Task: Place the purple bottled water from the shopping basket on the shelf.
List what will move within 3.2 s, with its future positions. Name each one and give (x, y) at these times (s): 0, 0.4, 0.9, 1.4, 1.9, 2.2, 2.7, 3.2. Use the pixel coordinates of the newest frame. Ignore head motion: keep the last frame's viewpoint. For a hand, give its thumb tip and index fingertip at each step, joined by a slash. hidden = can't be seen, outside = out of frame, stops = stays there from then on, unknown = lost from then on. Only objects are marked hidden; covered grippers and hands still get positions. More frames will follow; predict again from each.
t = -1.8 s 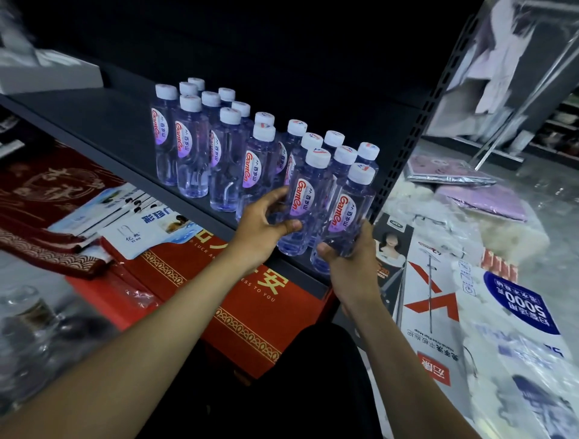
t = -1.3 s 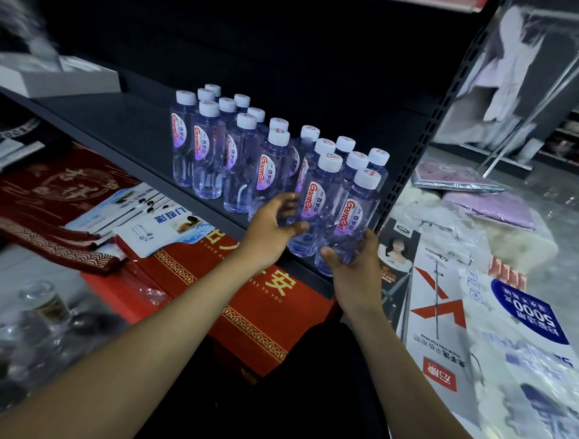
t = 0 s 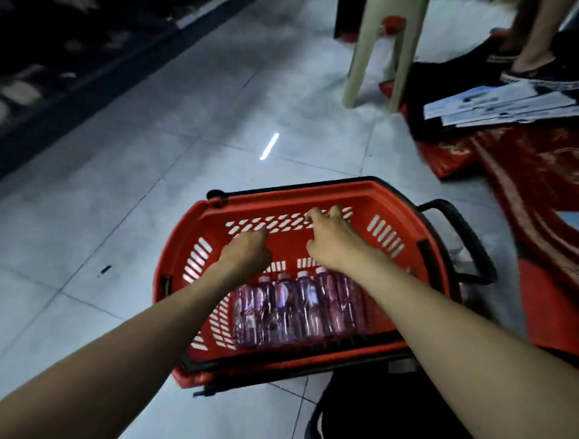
purple water bottle: (266, 312) (266, 312) (264, 317) (269, 333) (266, 352) (296, 284) (569, 242) hidden
purple water bottle: (287, 310) (287, 310) (285, 311) (289, 329) (291, 343) (331, 276) outside hidden
left hand: (263, 252)/(265, 239) (243, 291)/(244, 278) (273, 292)/(271, 294) (267, 331)/(270, 315) (268, 355)/(268, 333) (307, 259)/(301, 262) outside unknown
right hand: (312, 241)/(309, 215) (299, 294)/(292, 276) (285, 308)/(277, 277) (280, 328)/(288, 295) (289, 343)/(289, 315) (322, 251)/(312, 242) outside unknown

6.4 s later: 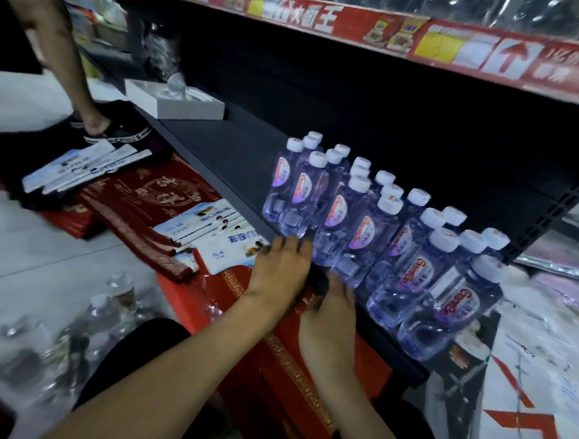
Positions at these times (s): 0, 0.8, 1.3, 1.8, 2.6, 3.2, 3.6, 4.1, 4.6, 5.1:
purple water bottle: hidden outside outside outside outside outside (340, 232) (439, 300) (417, 297) (419, 287)
purple water bottle: hidden outside outside outside outside outside (409, 275) (492, 353) (469, 339) (465, 318)
left hand: (297, 265)/(303, 241) outside outside outside outside outside (327, 269)/(340, 223) (444, 320)/(423, 272) (409, 313)/(407, 280) (408, 301)/(411, 268)
right hand: (317, 300)/(331, 263) outside outside outside outside outside/(13, 249) (353, 302)/(411, 245) (438, 350)/(515, 331) (428, 343)/(484, 321) (426, 324)/(484, 305)

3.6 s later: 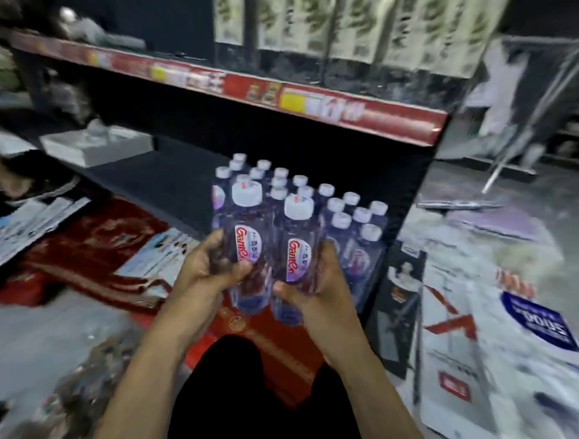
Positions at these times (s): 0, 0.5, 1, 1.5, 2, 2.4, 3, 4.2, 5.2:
purple water bottle: (248, 248) (334, 265) (331, 266) (332, 258) (332, 255) (330, 252) (326, 255) hidden hidden
purple water bottle: (296, 260) (372, 287) (367, 283) (362, 270) (361, 266) (358, 263) (356, 257) hidden hidden
left hand: (251, 270)/(253, 238) (340, 277)/(328, 248) (330, 278)/(326, 255) (330, 269)/(328, 245) (325, 275)/(317, 248) (322, 274)/(315, 246) (274, 275)/(271, 249) outside outside
right hand: (274, 285)/(296, 241) (347, 296)/(383, 269) (345, 294)/(377, 267) (343, 281)/(374, 257) (341, 290)/(372, 260) (344, 288)/(374, 261) (326, 284)/(334, 266) outside outside

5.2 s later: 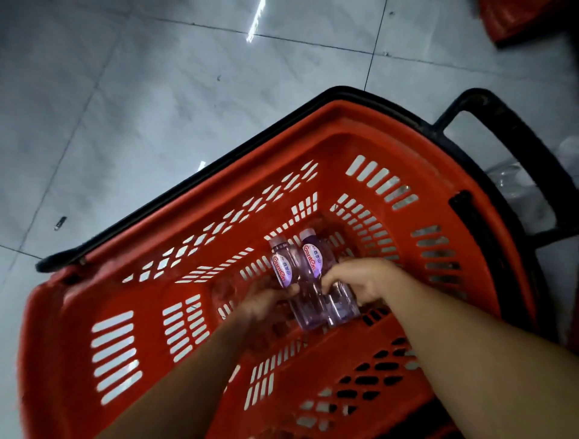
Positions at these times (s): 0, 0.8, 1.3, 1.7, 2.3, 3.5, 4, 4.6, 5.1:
purple water bottle: (295, 282) (468, 296) hidden hidden hidden hidden hidden hidden hidden
left hand: (302, 294)/(300, 281) (424, 296)/(459, 213) unknown
right hand: (323, 297)/(317, 288) outside unknown

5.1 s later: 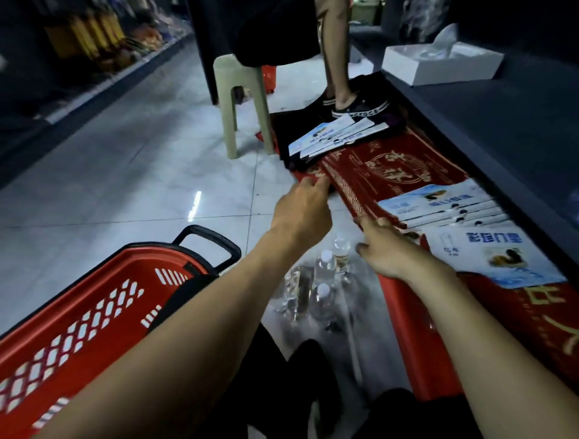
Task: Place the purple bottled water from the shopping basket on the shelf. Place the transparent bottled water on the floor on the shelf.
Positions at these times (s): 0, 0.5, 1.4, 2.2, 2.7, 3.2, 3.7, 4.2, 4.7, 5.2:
clear bottle with floral label: (322, 303) (322, 303) (325, 299) (412, 76) hidden hidden hidden hidden hidden hidden
left hand: (319, 202)/(326, 180) (290, 296)/(296, 285) (314, 303)/(317, 298) (390, 98)/(409, 35) unknown
right hand: (358, 243)/(358, 216) (340, 302)/(346, 283) (329, 303)/(331, 291) (415, 53)/(416, 22) unknown

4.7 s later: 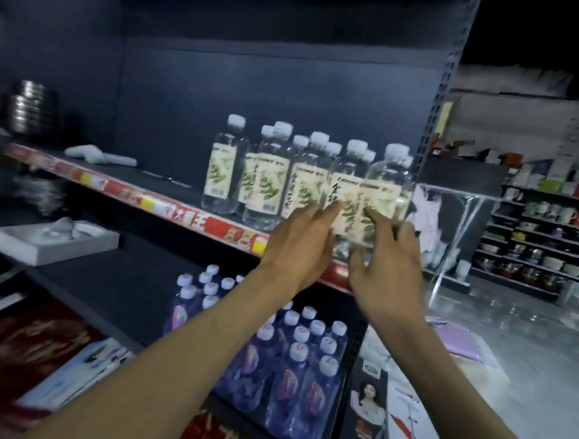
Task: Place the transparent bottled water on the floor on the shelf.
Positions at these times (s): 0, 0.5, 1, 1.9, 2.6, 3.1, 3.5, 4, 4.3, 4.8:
clear bottle with floral label: (380, 206) (380, 206) (380, 206) (380, 206) (380, 206) (380, 206) (380, 206) (379, 206) (373, 204) (367, 201)
clear bottle with floral label: outside outside outside outside outside (246, 202) (318, 191) (325, 192) stops
left hand: (328, 228)/(340, 191) outside/(8, 350) outside outside outside (237, 224)/(236, 201) (320, 205)/(301, 180) (325, 217)/(307, 173) (327, 215)/(310, 171) (326, 214)/(309, 179)
right hand: (353, 250)/(368, 207) (85, 382)/(88, 350) outside outside outside (222, 239)/(235, 209) (310, 222)/(339, 190) (348, 250)/(395, 201) (345, 248)/(391, 200) (347, 247)/(389, 203)

